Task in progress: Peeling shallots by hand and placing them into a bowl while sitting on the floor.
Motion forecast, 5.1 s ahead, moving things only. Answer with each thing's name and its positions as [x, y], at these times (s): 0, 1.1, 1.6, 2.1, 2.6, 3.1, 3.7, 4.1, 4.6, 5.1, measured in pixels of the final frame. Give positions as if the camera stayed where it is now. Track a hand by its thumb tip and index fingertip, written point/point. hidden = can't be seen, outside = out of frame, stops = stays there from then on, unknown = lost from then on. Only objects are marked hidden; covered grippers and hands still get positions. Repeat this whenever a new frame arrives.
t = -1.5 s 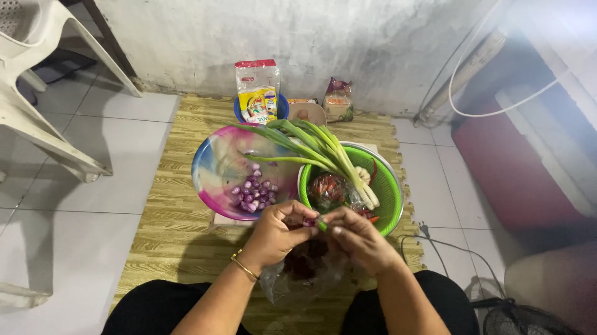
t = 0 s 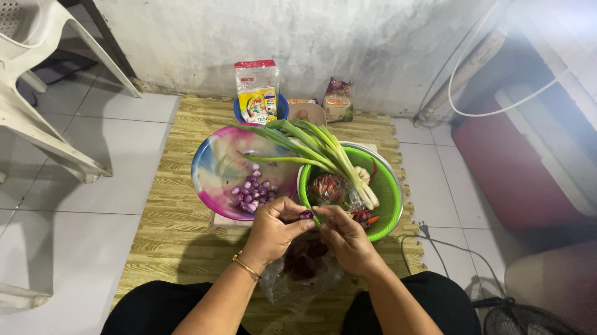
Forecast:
small knife with purple handle: hidden hidden [325, 218] [320, 229] [320, 226] [321, 227] [319, 223] [319, 221] stops
left hand: [312, 225]/[306, 216] [312, 230]/[314, 200] [309, 222]/[310, 200] [312, 225]/[309, 205] [311, 227]/[310, 210] [310, 226]/[308, 210] [311, 225]/[312, 208] [310, 219]/[308, 205] stops
right hand: [324, 227]/[315, 210] [331, 227]/[324, 218] [337, 227]/[323, 216] [331, 236]/[316, 224] [328, 238]/[315, 211] [328, 238]/[316, 211] [323, 229]/[315, 209] [324, 227]/[313, 213] [328, 223]/[318, 209] [325, 224]/[316, 208]

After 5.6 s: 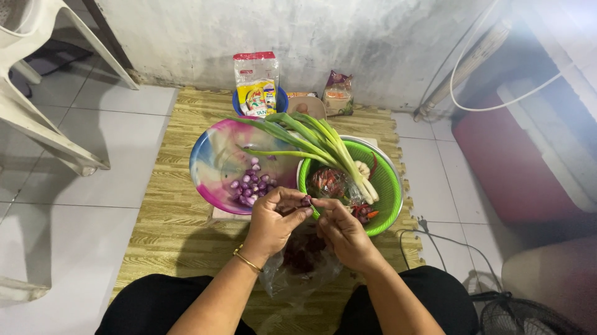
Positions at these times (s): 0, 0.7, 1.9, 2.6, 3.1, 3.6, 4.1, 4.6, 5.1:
right hand: [324, 219]/[315, 202] [333, 212]/[324, 193] [322, 221]/[312, 204] [327, 219]/[319, 196] [323, 220]/[313, 202] [331, 219]/[321, 195] [333, 214]/[318, 197] [327, 224]/[318, 202] [335, 215]/[322, 198]

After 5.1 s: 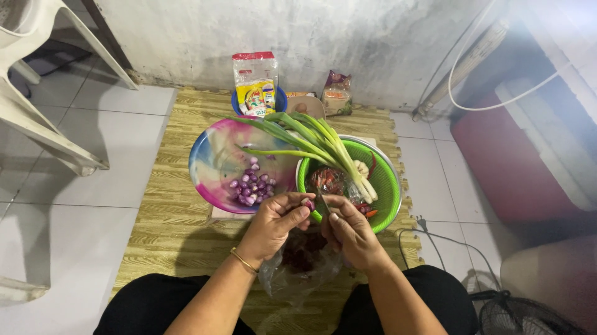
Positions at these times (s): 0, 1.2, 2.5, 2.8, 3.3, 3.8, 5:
small knife with purple handle: [324, 207] [328, 222] [325, 224] [328, 215] [331, 229] [330, 228] [325, 211]
left hand: [309, 209]/[314, 196] [315, 230]/[314, 201] [311, 222]/[321, 206] [311, 229]/[314, 194] [311, 228]/[307, 213] [309, 228]/[308, 211] [314, 232]/[310, 217]
right hand: [334, 214]/[321, 197] [333, 230]/[325, 203] [335, 232]/[323, 214] [338, 226]/[328, 200] [335, 230]/[319, 205] [334, 226]/[314, 205] [311, 218]/[310, 221]

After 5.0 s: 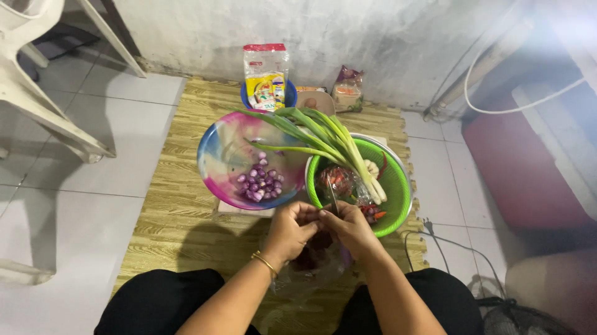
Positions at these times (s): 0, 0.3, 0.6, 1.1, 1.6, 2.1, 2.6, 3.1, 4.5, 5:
small knife with purple handle: [335, 207] [314, 196] [304, 193] [286, 189] [327, 185] [368, 181] [384, 186] [384, 182] [394, 183] [373, 185]
left hand: [323, 226]/[319, 212] [310, 241]/[318, 235] [308, 261]/[313, 235] [309, 254]/[316, 245] [314, 235]/[312, 230] [351, 209]/[350, 205] [369, 222]/[369, 212] [368, 217]/[357, 211] [364, 189]/[367, 179] [353, 183]/[352, 171]
right hand: [320, 213]/[319, 215] [300, 196]/[300, 199] [276, 186]/[280, 189] [283, 206]/[281, 195] [308, 211]/[312, 193] [358, 192]/[356, 173] [375, 191]/[375, 177] [376, 192]/[375, 177] [384, 193]/[381, 179] [360, 184]/[357, 184]

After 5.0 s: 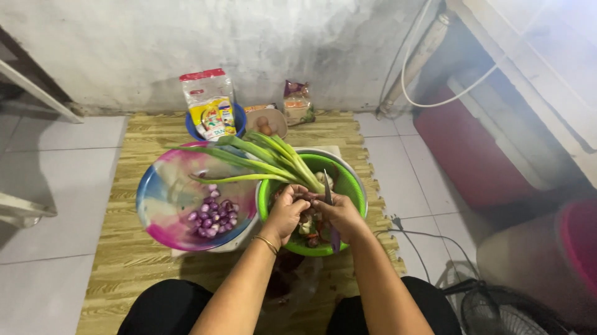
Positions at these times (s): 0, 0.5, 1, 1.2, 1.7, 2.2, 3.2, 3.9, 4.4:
small knife with purple handle: [329, 201] [320, 200] [306, 210] [297, 218] [266, 235] [270, 237] [281, 248] [280, 250] [279, 253]
small unpeeled shallot: hidden [296, 203] [285, 216] [273, 225] [255, 236] [258, 235] [269, 240] [268, 244] [268, 247]
left hand: [309, 203]/[306, 191] [287, 195]/[286, 200] [281, 221]/[281, 212] [272, 229]/[270, 222] [252, 238]/[253, 232] [259, 245]/[258, 228] [269, 250]/[268, 239] [272, 253]/[269, 242] [272, 256]/[270, 245]
right hand: [316, 203]/[314, 203] [303, 209]/[306, 199] [280, 222]/[285, 208] [274, 229]/[275, 218] [276, 246]/[264, 229] [280, 255]/[270, 227] [291, 259]/[276, 241] [289, 260]/[277, 237] [287, 263]/[275, 244]

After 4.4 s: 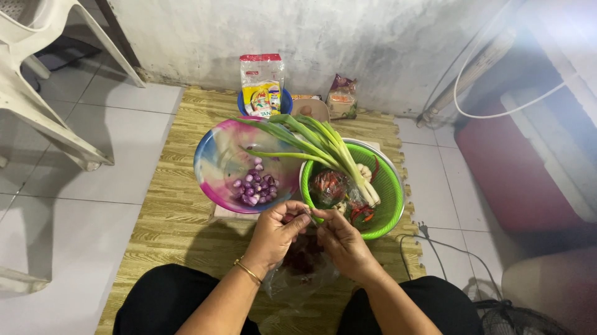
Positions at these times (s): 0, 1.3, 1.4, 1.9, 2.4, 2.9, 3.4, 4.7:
left hand: [310, 221]/[309, 211] [310, 226]/[309, 218] [310, 228]/[310, 219] [311, 229]/[311, 223] [311, 230]/[311, 225] [312, 229]/[314, 218] [306, 225]/[311, 215] [305, 225]/[302, 215]
right hand: [321, 232]/[313, 213] [319, 232]/[312, 220] [319, 231]/[313, 221] [319, 230]/[313, 224] [319, 230]/[314, 226] [322, 226]/[319, 223] [321, 230]/[316, 225] [322, 230]/[313, 214]

